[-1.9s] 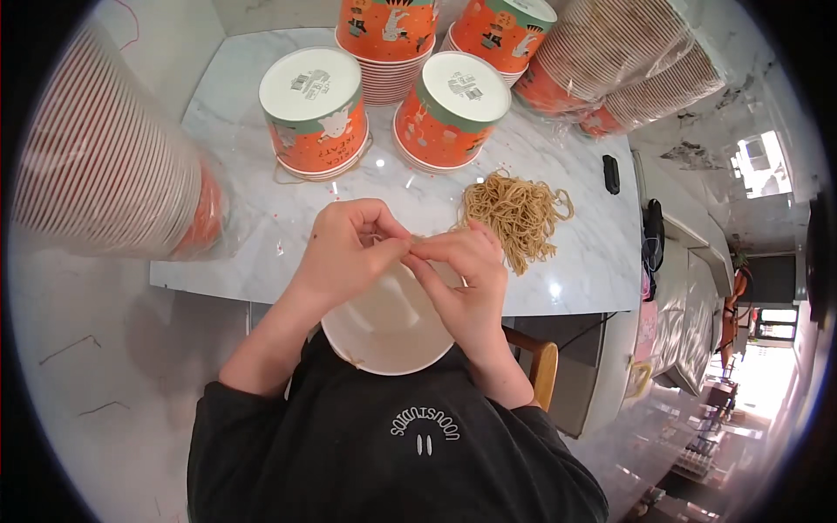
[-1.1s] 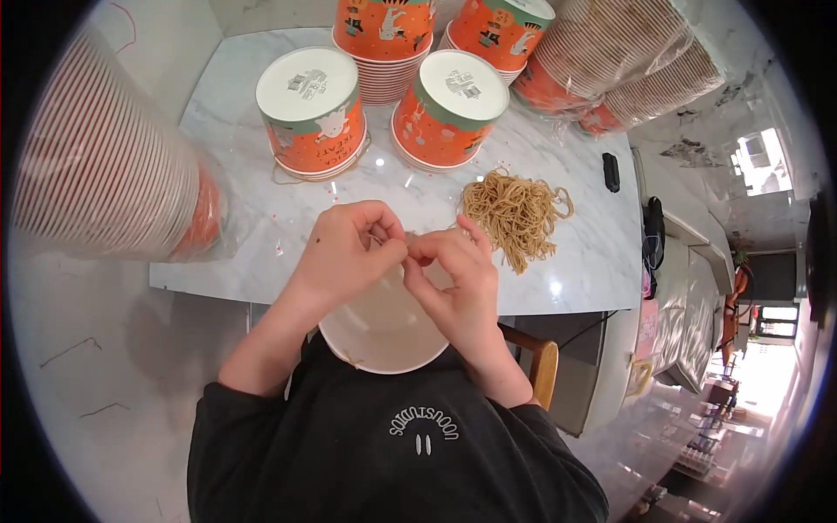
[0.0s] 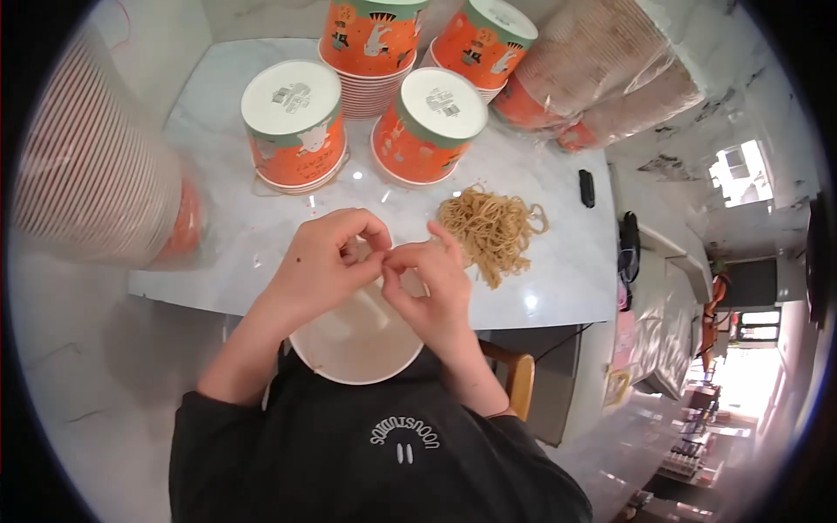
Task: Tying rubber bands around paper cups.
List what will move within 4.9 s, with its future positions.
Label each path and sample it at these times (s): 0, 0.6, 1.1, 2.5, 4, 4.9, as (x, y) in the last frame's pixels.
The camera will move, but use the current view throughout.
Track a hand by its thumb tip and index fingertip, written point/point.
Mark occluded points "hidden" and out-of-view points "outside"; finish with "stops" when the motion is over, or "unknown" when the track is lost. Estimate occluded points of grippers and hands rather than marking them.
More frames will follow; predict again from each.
piece of tan twine: (385, 256) (399, 250) (387, 259) (406, 248) (408, 251) (398, 251)
left hand: (376, 262)/(379, 248) (385, 257)/(379, 246) (376, 269)/(380, 258) (393, 254)/(394, 244) (398, 264)/(392, 250) (384, 254)/(384, 244)
right hand: (386, 271)/(392, 266) (400, 258)/(408, 251) (397, 276)/(398, 271) (410, 252)/(415, 235) (407, 259)/(407, 253) (403, 266)/(406, 256)

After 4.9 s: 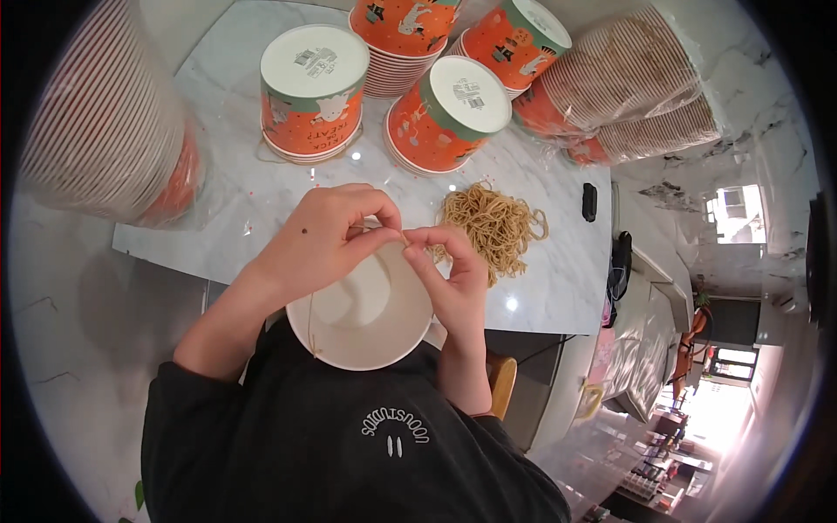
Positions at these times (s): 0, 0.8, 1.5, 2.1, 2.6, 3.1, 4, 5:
orange paper cup with green band: (360, 303) (360, 303) (361, 302) (373, 328) (372, 304) (283, 237) (341, 72) (341, 72)
orange paper cup with green band: (449, 114) (449, 114) (449, 114) (449, 114) (449, 114) (449, 114) (449, 114) (477, 91)
piece of tan twine: (404, 237) (404, 239) (397, 234) (413, 272) (389, 296) (281, 264) hidden hidden
left hand: (390, 237)/(392, 227) (398, 254)/(398, 236) (376, 240)/(372, 231) (390, 278)/(414, 268) (352, 326)/(378, 341) (341, 422)/(352, 458) (278, 145)/(257, 134) (353, 168)/(379, 153)
right hand: (406, 253)/(410, 243) (409, 247)/(412, 241) (420, 249)/(423, 240) (392, 263)/(397, 249) (403, 256)/(404, 234) (386, 233)/(322, 231) (378, 105)/(466, 70) (454, 69)/(555, 56)

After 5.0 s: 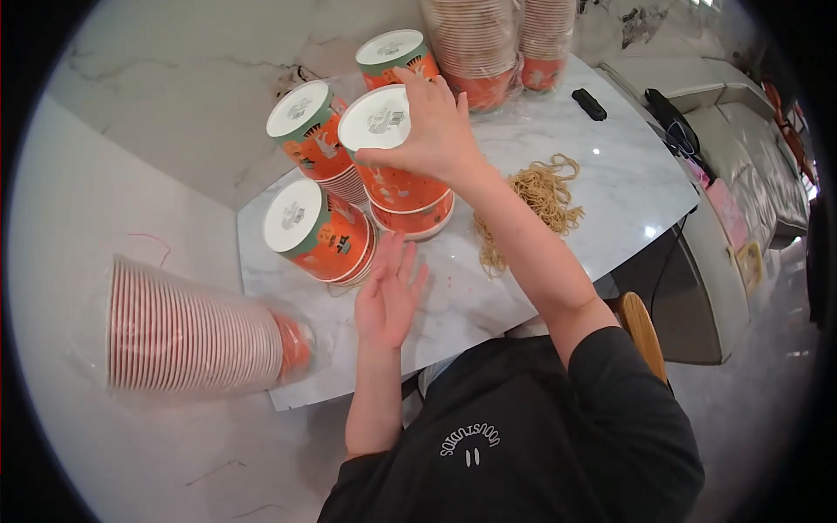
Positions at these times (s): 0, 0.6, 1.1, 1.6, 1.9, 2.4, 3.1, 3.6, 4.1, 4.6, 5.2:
orange paper cup with green band: (396, 148) (369, 252) (396, 268) (401, 276) stops
piece of tan twine: hidden hidden hidden (474, 297) (482, 268) (471, 301) (473, 275) (476, 281) (477, 284) (453, 293) (450, 313)
left hand: (382, 261)/(394, 236) (329, 295)/(304, 276) (428, 319)/(422, 301) (459, 333)/(462, 311) (473, 332)/(465, 291) (472, 322)/(455, 272) (446, 311)/(446, 298) (429, 348)/(432, 332) (448, 310)/(449, 283) (441, 312)/(444, 308) (441, 317)/(441, 318)
right hand: (366, 156)/(405, 71) (429, 297)/(441, 225) (508, 215)/(500, 206) (486, 289)/(474, 275) (496, 272)/(487, 252) (469, 295)/(458, 281) (503, 232)/(495, 230) (512, 228)/(506, 220) (475, 281)/(456, 281) (494, 261)/(470, 240) (462, 322)/(455, 308)

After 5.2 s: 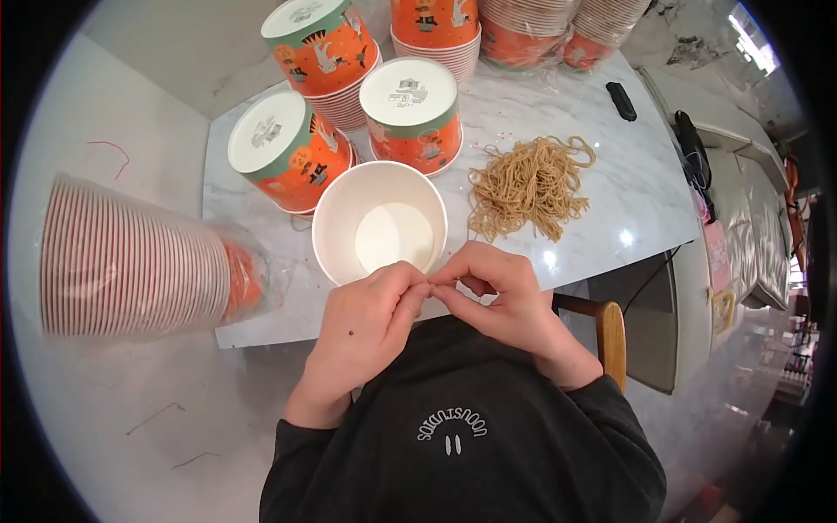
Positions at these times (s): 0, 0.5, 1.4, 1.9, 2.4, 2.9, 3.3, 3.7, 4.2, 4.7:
orange paper cup with green band: (379, 226) (374, 226) (406, 227) (404, 213) (388, 203) (392, 210) (378, 218) (374, 219) (391, 226) (394, 303)
piece of tan twine: (430, 284) (484, 279) hidden hidden hidden (423, 252) (420, 250) (412, 249) (419, 237) (403, 300)
left hand: (419, 287)/(419, 287) (417, 286)/(426, 229) (395, 279)/(377, 195) (391, 278)/(379, 198) (397, 268)/(385, 199) (403, 264)/(398, 200) (401, 261)/(400, 204) (404, 255)/(401, 204) (387, 237)/(378, 201) (403, 299)/(388, 257)
right hand: (442, 298)/(438, 280) (481, 239)/(486, 229) (416, 282)/(410, 268) (418, 284)/(412, 272) (428, 276)/(426, 265) (434, 253)/(435, 242) (433, 252)/(431, 241) (425, 263)/(428, 247) (437, 257)/(434, 232) (412, 297)/(404, 281)

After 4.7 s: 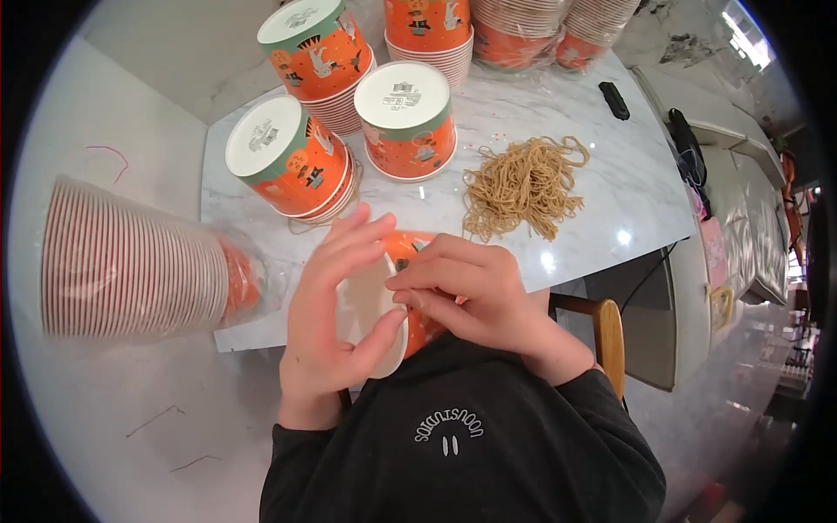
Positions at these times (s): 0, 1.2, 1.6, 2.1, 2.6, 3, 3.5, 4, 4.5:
orange paper cup with green band: (390, 301) (428, 320) (424, 321) (426, 312) (424, 303) (422, 303) (422, 301) (420, 319) (418, 322)
piece of tan twine: (399, 298) (443, 239) (408, 237) (401, 234) (397, 232) (401, 224) (402, 230) (394, 248) (398, 244)
left hand: (399, 297)/(384, 255) (414, 258)/(419, 261) (398, 254)/(405, 259) (394, 248)/(398, 235) (403, 243)/(398, 211) (399, 237)/(395, 229) (392, 244)/(391, 242) (382, 242)/(384, 248) (388, 241)/(390, 242)
right hand: (408, 296)/(399, 279) (477, 256)/(473, 237) (428, 255)/(416, 246) (408, 227)/(407, 221) (409, 230)/(408, 227) (410, 224)/(416, 207) (407, 230)/(406, 215) (403, 250)/(404, 234) (415, 257)/(407, 244)

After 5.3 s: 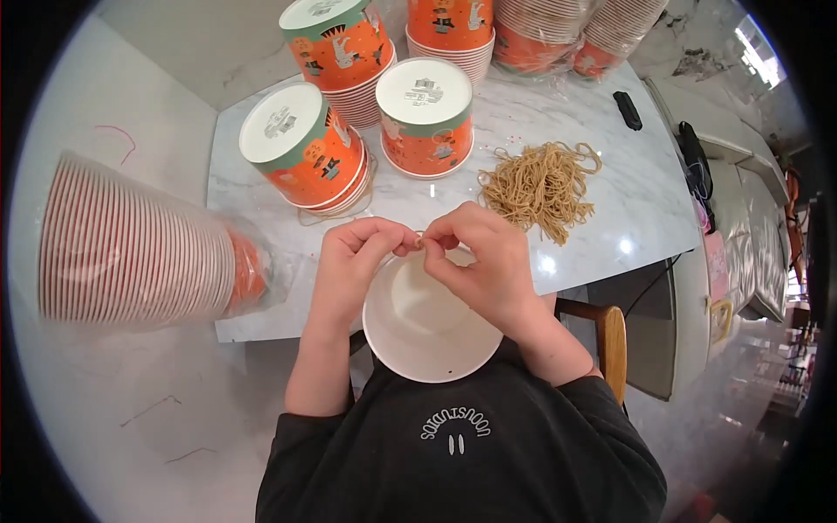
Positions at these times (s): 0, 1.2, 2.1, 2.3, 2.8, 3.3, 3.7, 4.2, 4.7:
orange paper cup with green band: (432, 314) (435, 318) (435, 313) (432, 313) (429, 309) (429, 310) (432, 318) (425, 312) (392, 247)
piece of tan twine: (420, 238) (424, 250) (416, 239) (412, 239) (421, 230) (416, 232) (443, 234) (441, 223) (425, 207)
left hand: (400, 233)/(410, 235) (416, 257)/(419, 247) (401, 241)/(399, 237) (391, 232)/(390, 230) (402, 240)/(400, 236) (416, 248)/(402, 223) (413, 260)/(416, 235) (406, 244)/(406, 224) (410, 251)/(408, 228)
right hand: (428, 247)/(432, 239) (432, 256)/(429, 243) (427, 258)/(433, 246) (432, 259)/(437, 251) (429, 231)/(427, 203) (430, 236)/(428, 226) (468, 215)/(468, 210) (465, 206)/(468, 201) (542, 199)/(496, 201)

